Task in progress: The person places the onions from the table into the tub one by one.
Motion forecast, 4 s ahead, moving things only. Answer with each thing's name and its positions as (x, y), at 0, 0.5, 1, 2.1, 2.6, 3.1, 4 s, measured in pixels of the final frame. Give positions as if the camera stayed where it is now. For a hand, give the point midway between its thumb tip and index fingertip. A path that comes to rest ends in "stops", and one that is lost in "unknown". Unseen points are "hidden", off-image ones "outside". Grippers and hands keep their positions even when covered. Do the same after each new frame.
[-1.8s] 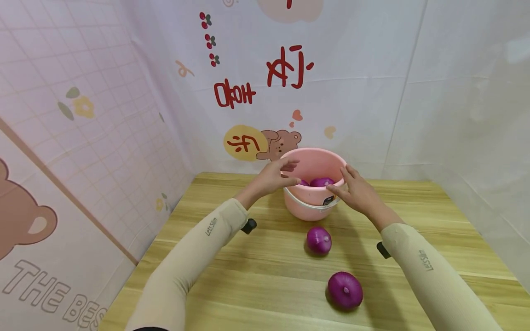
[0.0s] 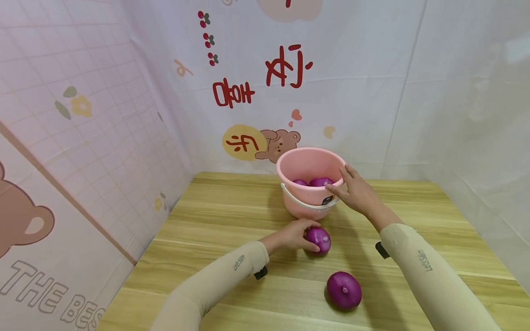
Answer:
small purple onion: (318, 241) (319, 240) (321, 238) (309, 176) (302, 165) (306, 176) (306, 176)
left hand: (321, 239) (323, 240) (324, 237) (311, 174) (304, 160) (301, 160) (307, 186)

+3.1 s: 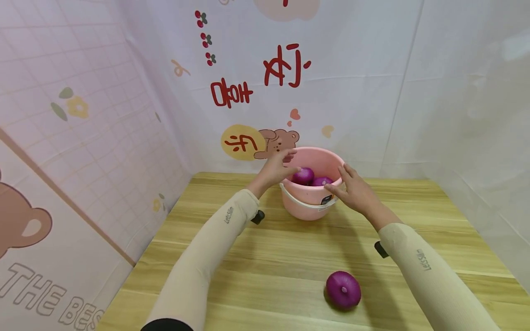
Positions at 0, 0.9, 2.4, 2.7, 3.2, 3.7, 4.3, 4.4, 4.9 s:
large purple onion: (343, 290) (343, 290) (343, 290) (344, 289) (338, 274) (329, 237) (315, 191) (313, 184) (304, 168)
left hand: (300, 160) (306, 186) (346, 284) (348, 287) (341, 272) (331, 233) (316, 187) (314, 181) (306, 161)

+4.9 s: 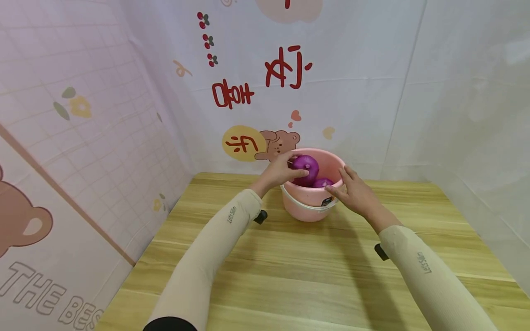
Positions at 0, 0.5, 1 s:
left hand: (306, 163) (294, 158) (260, 176)

